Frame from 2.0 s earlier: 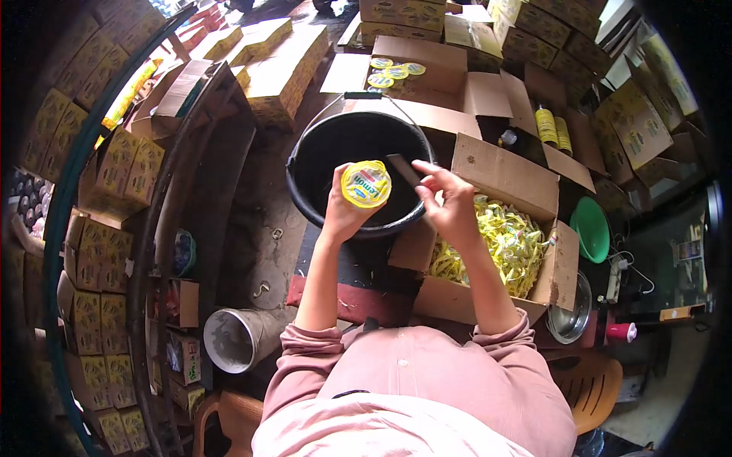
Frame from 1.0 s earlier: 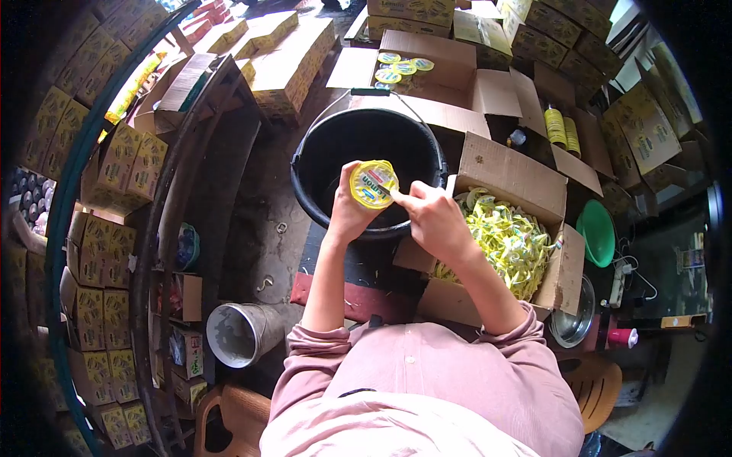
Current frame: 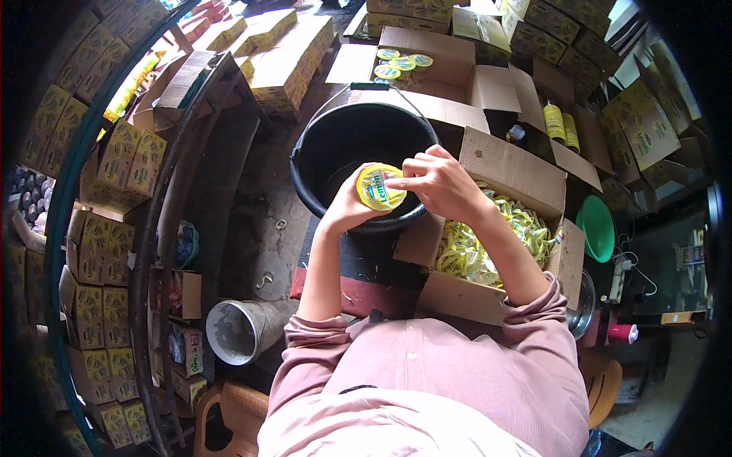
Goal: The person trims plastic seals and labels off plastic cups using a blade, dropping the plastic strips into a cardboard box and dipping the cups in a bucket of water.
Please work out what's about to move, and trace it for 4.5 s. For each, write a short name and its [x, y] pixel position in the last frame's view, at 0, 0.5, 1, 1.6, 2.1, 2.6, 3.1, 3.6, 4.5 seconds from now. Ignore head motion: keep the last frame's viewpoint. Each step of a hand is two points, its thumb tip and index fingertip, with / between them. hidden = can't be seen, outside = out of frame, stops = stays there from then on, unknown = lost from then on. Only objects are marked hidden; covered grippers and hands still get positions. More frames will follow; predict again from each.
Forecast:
clear plastic cup with yellow rim: [380, 189] [382, 190] [383, 188] [352, 186] [350, 174] [349, 143] [349, 162] [339, 180] [359, 199]
flat metal blade: [382, 184] [385, 186] [419, 173] [456, 208] stops
yellow printed plastic seal: [381, 187] [382, 188] [383, 187] [385, 191] [377, 181] [377, 137] [377, 163] [365, 184] [370, 199]
left hand: [393, 211]/[384, 169] [394, 212]/[385, 168] [394, 210]/[384, 168] [366, 195]/[376, 168] [359, 180]/[367, 165] [361, 153]/[366, 114] [361, 177]/[367, 142] [349, 191]/[352, 164] [369, 215]/[348, 194]
right hand: [413, 186]/[385, 187] [414, 188]/[394, 189] [453, 175]/[431, 174] [470, 224]/[468, 204] [468, 228]/[467, 208] [466, 232]/[467, 213] stops

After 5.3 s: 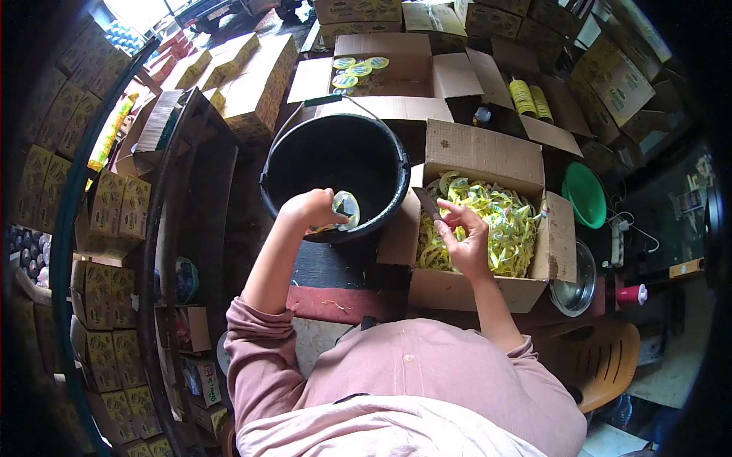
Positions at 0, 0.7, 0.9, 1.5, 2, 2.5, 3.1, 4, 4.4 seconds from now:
clear plastic cup with yellow rim: [335, 214] [378, 200] [433, 219] [534, 260] [542, 263] [537, 247] [526, 246] [531, 234] [533, 231]
flat metal blade: [429, 205] [453, 198] [490, 215] [553, 250] [560, 255] [566, 246] [558, 230] [559, 222] [558, 221]
yellow printed plastic seal: [347, 210] [392, 178] [445, 206] [544, 252] [553, 255] [546, 236] [539, 227] stops
left hand: [344, 223]/[329, 201] [390, 204]/[378, 172] [448, 245]/[434, 198] [537, 285]/[534, 235] [546, 288]/[540, 243] [541, 275]/[531, 227] [535, 263]/[531, 225] [539, 254]/[535, 211] [540, 247]/[537, 212]
right hand: [440, 223]/[439, 203] [454, 221]/[461, 202] [496, 225]/[501, 209] [569, 265]/[570, 255] [574, 270]/[576, 260] [573, 248]/[582, 232] [560, 231]/[571, 216] [562, 223]/[572, 205] [562, 223]/[571, 204]

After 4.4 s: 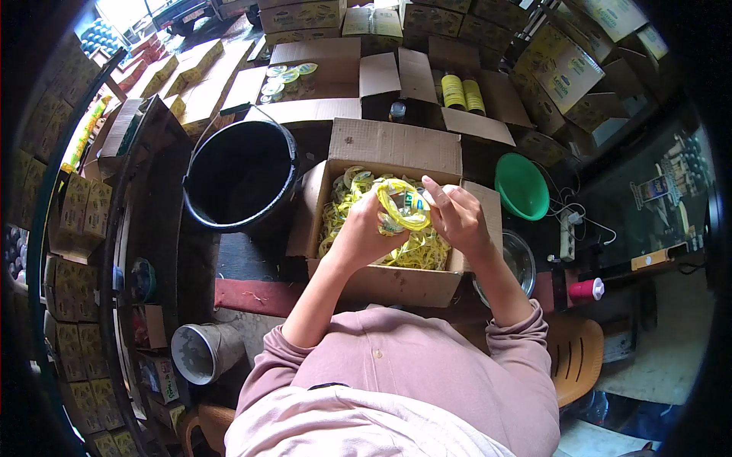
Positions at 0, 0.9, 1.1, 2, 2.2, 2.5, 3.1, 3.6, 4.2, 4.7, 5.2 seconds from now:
clear plastic cup with yellow rim: [396, 213] [389, 223] [386, 227] [389, 226] [391, 216] [394, 218] [392, 243] [393, 249] [391, 239] [378, 238] [379, 193]
flat metal blade: [420, 199] [410, 209] [408, 210] [415, 194] [415, 193] [411, 201] [411, 209] [415, 191] [418, 170] [439, 167] [438, 182]
yellow printed plastic seal: [405, 203] [404, 210] [403, 212] [405, 203] [403, 203] [401, 209] [405, 219] [405, 221] [402, 204] [431, 160] hidden
left hand: [407, 229]/[399, 192] [404, 242]/[405, 205] [400, 248]/[405, 210] [394, 240]/[404, 201] [397, 238]/[396, 189] [408, 242]/[406, 207] [396, 267]/[420, 251] [369, 255]/[414, 260] [364, 228]/[417, 247] [357, 247]/[412, 235] [404, 218]/[389, 164]
right hand: [434, 202]/[426, 177] [427, 209]/[420, 189] [426, 212]/[418, 193] [422, 201]/[419, 174] [425, 198]/[418, 172] [423, 204]/[416, 177] [420, 217]/[416, 189] [407, 218]/[412, 189] [410, 203]/[412, 196] [446, 174]/[441, 165] [446, 199]/[445, 185]

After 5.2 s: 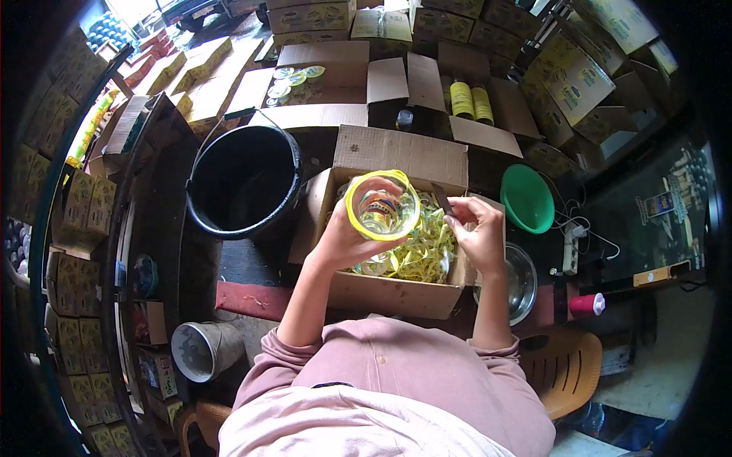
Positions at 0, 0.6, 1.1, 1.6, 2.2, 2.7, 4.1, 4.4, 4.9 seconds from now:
clear plastic cup with yellow rim: [381, 213] [383, 224] [384, 224] [388, 220] [400, 232] [402, 239] [393, 234] [396, 240] [394, 230]
flat metal blade: [443, 200] [415, 223] [429, 216] [432, 216] [443, 210] [424, 223] [426, 224] [423, 234] [438, 214]
left hand: [405, 239]/[393, 184] [399, 248]/[372, 190] [406, 256]/[376, 195] [414, 255]/[383, 196] [417, 268]/[398, 201] [408, 268]/[393, 203] [403, 269]/[391, 206] [401, 272]/[390, 208] [406, 262]/[399, 204]
right hand: [449, 217]/[450, 203] [439, 228]/[433, 222] [428, 232]/[435, 225] [426, 234]/[432, 221] [440, 228]/[446, 214] [442, 237]/[439, 227] [440, 244]/[439, 235] [446, 247]/[440, 235] [431, 234]/[439, 225]

